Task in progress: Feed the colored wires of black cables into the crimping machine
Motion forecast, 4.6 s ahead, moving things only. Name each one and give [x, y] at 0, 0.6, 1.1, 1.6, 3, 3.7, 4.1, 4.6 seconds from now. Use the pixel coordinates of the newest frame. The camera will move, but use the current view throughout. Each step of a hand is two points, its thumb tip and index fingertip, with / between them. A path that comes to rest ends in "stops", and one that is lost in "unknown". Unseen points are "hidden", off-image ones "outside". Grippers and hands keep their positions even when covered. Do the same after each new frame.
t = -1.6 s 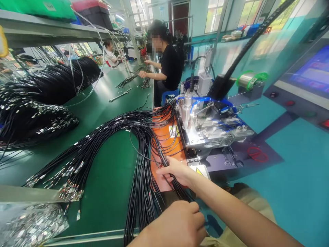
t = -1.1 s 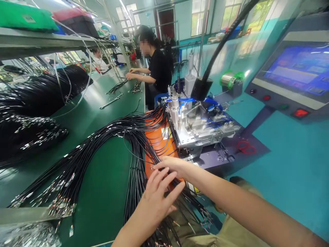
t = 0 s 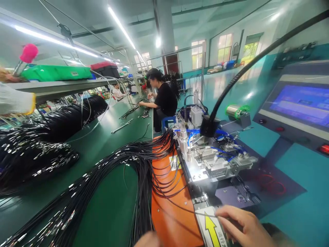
bundle of black cables with colored wire ends: hidden [197, 211] [198, 196] [197, 195] [198, 200] [197, 197] [198, 199] [200, 199]
right hand: [218, 218]/[216, 225] [207, 211]/[210, 216] [210, 198]/[212, 206] [208, 197]/[210, 207] [209, 199]/[211, 210] [208, 190]/[208, 198] [212, 193]/[212, 202] [211, 192]/[212, 201]

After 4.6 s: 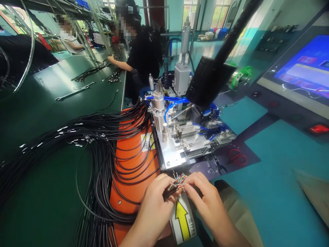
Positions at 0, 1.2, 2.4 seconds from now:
bundle of black cables with colored wire ends: [170, 192] [175, 200] [163, 197]
left hand: [177, 187]/[177, 197] [165, 186]/[177, 185] [150, 196]/[168, 187]
right hand: [185, 181]/[185, 192] [186, 177]/[183, 182] [184, 177]/[187, 184]

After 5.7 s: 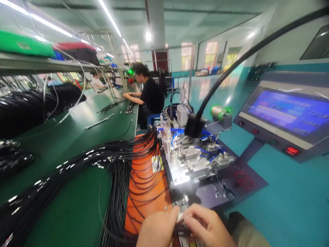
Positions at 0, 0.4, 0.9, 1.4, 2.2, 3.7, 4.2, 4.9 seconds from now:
bundle of black cables with colored wire ends: [178, 221] [184, 223] [188, 229] [188, 239] [191, 246] [178, 212] [176, 218] [173, 214]
left hand: [174, 231]/[179, 218] [172, 226]/[182, 211] [181, 215]/[185, 197] [183, 220]/[190, 206] [190, 223]/[193, 220] [188, 210]/[182, 222] [185, 213]/[181, 223] [183, 210]/[183, 220]
right hand: [182, 220]/[184, 230] [197, 219]/[190, 213] [193, 208]/[197, 225] [190, 205]/[193, 218] [193, 204]/[194, 207] [188, 207]/[190, 216] [186, 208]/[186, 220] [184, 196]/[186, 207]

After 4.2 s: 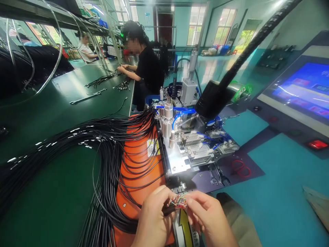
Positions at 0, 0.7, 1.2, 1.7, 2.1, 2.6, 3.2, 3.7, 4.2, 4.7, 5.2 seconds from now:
bundle of black cables with colored wire ends: [170, 207] [166, 204] [166, 202] [168, 202] [169, 204] [170, 205] [170, 198] [177, 203] [181, 206] [179, 203] [163, 192]
left hand: [180, 202]/[175, 212] [179, 200]/[177, 210] [181, 195]/[182, 202] [183, 195]/[181, 211] [181, 197]/[185, 201] [182, 199]/[184, 209] [172, 196]/[176, 202] [167, 197]/[182, 191] [168, 191]/[184, 187] [168, 189]/[185, 186] [165, 190]/[169, 201]
right hand: [182, 198]/[181, 209] [181, 186]/[183, 197] [182, 191]/[184, 195] [185, 192]/[185, 197] [185, 193]/[186, 199] [186, 191]/[181, 196] [194, 182]/[190, 188] [191, 187]/[187, 189] [189, 181]/[189, 190] stops

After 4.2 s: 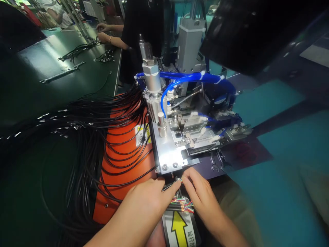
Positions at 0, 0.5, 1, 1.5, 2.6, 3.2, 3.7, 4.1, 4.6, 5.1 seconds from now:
bundle of black cables with colored wire ends: [173, 206] [171, 202] [151, 192] [160, 204] [165, 211] [148, 216] [150, 236] [159, 209] [162, 211] [156, 205]
single black cable: [168, 185] [165, 186] [170, 185] [169, 186] [132, 188] [132, 188] [132, 188] hidden hidden hidden
left hand: [158, 189]/[178, 181] [158, 186]/[179, 181] [154, 189]/[158, 203] [151, 194]/[164, 191] [150, 202]/[171, 187] [152, 215]/[160, 220] [154, 215]/[151, 224] [176, 205]/[185, 201] [176, 209]/[186, 204] [177, 199]/[176, 207]
right hand: [185, 177]/[184, 186] [184, 178]/[185, 187] [183, 177]/[186, 186] [184, 179]/[185, 184] [178, 200]/[172, 212] [182, 200]/[178, 217] [188, 195]/[189, 212] [185, 192]/[177, 198] [181, 198]/[179, 206] [182, 203]/[177, 212]

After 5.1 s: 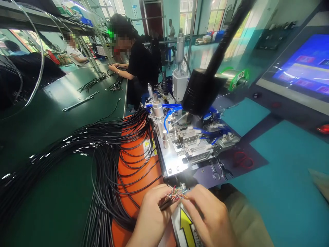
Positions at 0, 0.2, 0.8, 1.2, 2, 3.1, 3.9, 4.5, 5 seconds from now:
bundle of black cables with colored wire ends: [167, 202] [167, 203] [163, 202] [165, 202] [169, 204] [170, 197] [180, 201] [185, 203] [182, 206]
left hand: [183, 195]/[182, 204] [184, 199]/[183, 208] [181, 196]/[181, 205] [184, 196]/[183, 204] [181, 203]/[183, 208] [172, 197]/[174, 201] [167, 201]/[179, 197] [166, 192]/[182, 186] [166, 195]/[184, 186]
right hand: [186, 198]/[183, 208] [184, 191]/[182, 196] [190, 188]/[187, 201] [185, 193]/[187, 205] [189, 194]/[186, 204] [190, 186]/[184, 189] [191, 185]/[188, 190] [187, 182]/[190, 191] [188, 187]/[193, 193]

